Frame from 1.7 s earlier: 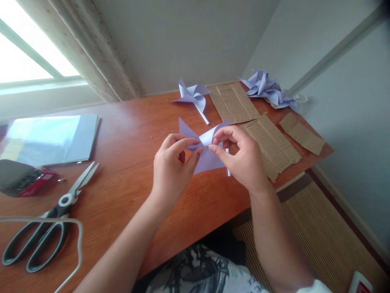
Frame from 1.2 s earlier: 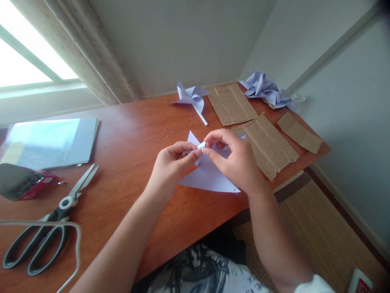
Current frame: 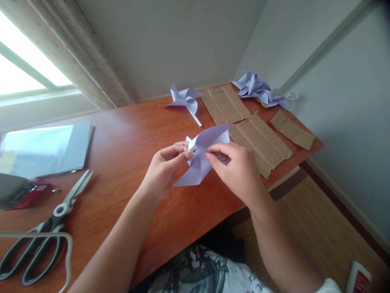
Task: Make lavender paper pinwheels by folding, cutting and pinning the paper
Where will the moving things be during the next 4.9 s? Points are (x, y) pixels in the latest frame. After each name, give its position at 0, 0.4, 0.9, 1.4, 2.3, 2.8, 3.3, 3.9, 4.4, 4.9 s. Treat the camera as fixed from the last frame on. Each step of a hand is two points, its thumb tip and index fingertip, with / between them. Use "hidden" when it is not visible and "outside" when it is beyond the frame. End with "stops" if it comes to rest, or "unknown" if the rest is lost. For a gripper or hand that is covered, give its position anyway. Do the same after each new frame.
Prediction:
left hand: (194, 153)/(192, 154) (196, 155)/(194, 156) (198, 154)/(193, 156) (196, 155)/(195, 157) (194, 153)/(193, 154) (193, 156)/(193, 158) (193, 157)/(193, 158) (193, 162)/(191, 160) (194, 165)/(191, 165) (199, 164)/(196, 161)
right hand: (208, 156)/(204, 155) (204, 150)/(200, 156) (201, 151)/(196, 156) (200, 152)/(196, 158) (227, 142)/(223, 141) (209, 159)/(201, 159) (211, 162)/(203, 159) (213, 162)/(206, 162) (208, 173)/(203, 174) (209, 175)/(203, 175)

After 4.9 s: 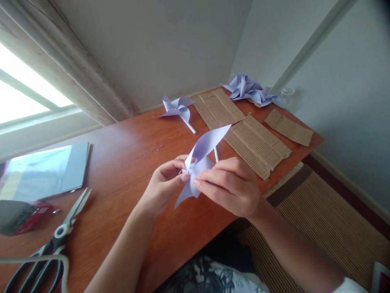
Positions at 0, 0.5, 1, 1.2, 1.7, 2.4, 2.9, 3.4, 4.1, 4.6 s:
lavender paper pinwheel head: (197, 167) (198, 167) (197, 166) (199, 167) (203, 163) (195, 167) (193, 171) (197, 172) (209, 173) (235, 142)
left hand: (191, 175)/(189, 172) (193, 177)/(192, 169) (193, 179)/(190, 177) (194, 178)/(191, 177) (197, 176)/(195, 174) (195, 175)/(193, 174) (197, 175)/(193, 168) (197, 175)/(173, 167) (209, 175)/(208, 177) (241, 143)/(233, 143)
right hand: (201, 187)/(194, 188) (203, 184)/(195, 186) (206, 186)/(197, 186) (216, 187)/(210, 181) (208, 160)/(208, 164) (204, 167)/(198, 170) (202, 175)/(195, 170) (200, 176)/(198, 173) (214, 176)/(215, 173) (262, 146)/(271, 123)

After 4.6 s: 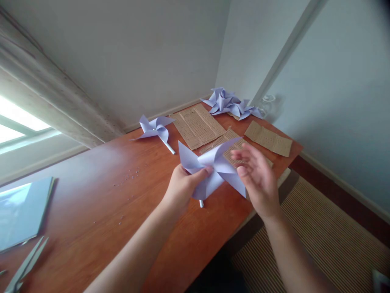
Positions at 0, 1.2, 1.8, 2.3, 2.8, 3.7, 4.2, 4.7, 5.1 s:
lavender paper pinwheel head: (210, 168) (214, 160) (219, 152) (288, 120) (283, 120) (240, 108) stops
left hand: (214, 171)/(209, 168) (219, 158)/(219, 156) (225, 149)/(223, 148) (232, 122)/(234, 126) (236, 116)/(237, 121) (237, 114)/(238, 115) stops
right hand: (235, 173)/(241, 149) (224, 161)/(219, 160) (232, 152)/(225, 149) (281, 126)/(287, 120) (276, 126)/(280, 122) (241, 106)/(246, 110) (241, 108)/(246, 112) (242, 111)/(243, 113) (244, 112)/(244, 112)

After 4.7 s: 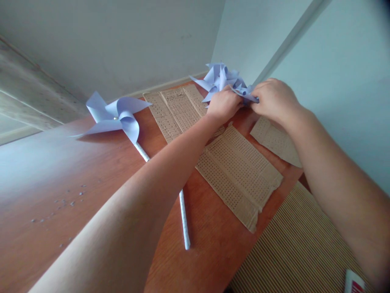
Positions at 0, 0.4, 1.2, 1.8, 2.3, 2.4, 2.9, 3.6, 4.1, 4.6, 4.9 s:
lavender paper pinwheel head: (246, 95) (246, 95) (245, 95) (245, 95) (245, 96) (245, 96) (244, 95) (242, 102) (244, 106) (250, 116) (250, 116)
left hand: (242, 102)/(239, 104) (241, 102)/(240, 103) (240, 101)/(239, 104) (243, 99)/(239, 102) (242, 101)/(241, 103) (242, 102)/(242, 103) (240, 101)/(242, 102) (226, 107)/(223, 111) (210, 113)/(209, 117) (201, 141)/(198, 146) (188, 208)/(188, 208)
right hand: (251, 101)/(249, 103) (253, 101)/(252, 101) (249, 106)/(251, 103) (251, 103)/(252, 103) (249, 102)/(253, 102) (250, 102)/(253, 102) (251, 104)/(253, 102) (247, 112)/(246, 115) (246, 127)/(241, 116) (258, 159)/(253, 145) (274, 159)/(274, 148)

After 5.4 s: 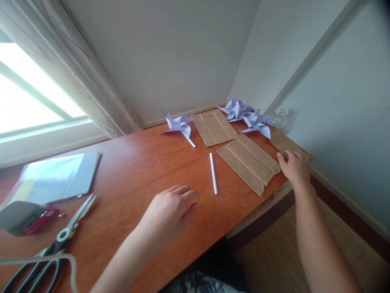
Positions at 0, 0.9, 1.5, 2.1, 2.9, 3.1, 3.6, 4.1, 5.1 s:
rolled paper stick: (213, 173) (213, 173) (211, 174) (79, 212) (12, 250) stops
left hand: (194, 203)/(198, 203) (152, 225)/(161, 222) (154, 218)/(160, 216) (87, 213)/(91, 206) (149, 209)/(147, 224) (120, 210)/(124, 222) (107, 224)/(115, 235) (139, 207)/(144, 205) (94, 174)/(101, 164)
right hand: (280, 156)/(283, 152) (160, 202)/(168, 211) (210, 175)/(210, 168) (153, 213)/(141, 194) (152, 206)/(155, 217) (136, 222)/(132, 223) (122, 209)/(111, 198) (148, 200)/(142, 206) (149, 199)/(141, 203)

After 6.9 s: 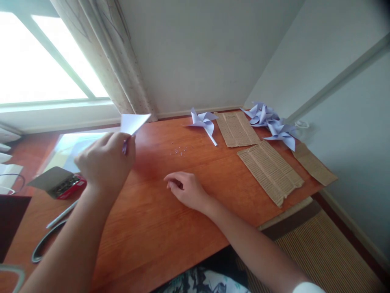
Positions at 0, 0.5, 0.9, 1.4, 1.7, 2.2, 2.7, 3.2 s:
square lavender paper sheet: (131, 128) (179, 198) (177, 203) (175, 205) (176, 206) (177, 205) (174, 202) (171, 201)
left hand: (134, 139)/(126, 142) (175, 225)/(182, 223) (175, 225)/(180, 226) (173, 229)/(179, 212) (191, 241)/(192, 217) (196, 237)/(192, 211) (178, 231)/(183, 213) (168, 228)/(176, 219)
right hand: (171, 183)/(163, 184) (202, 169)/(200, 163) (197, 214)/(191, 204) (198, 200)/(196, 196) (197, 194)/(194, 190) (198, 193)/(194, 186) (201, 204)/(194, 195) (190, 238)/(185, 220)

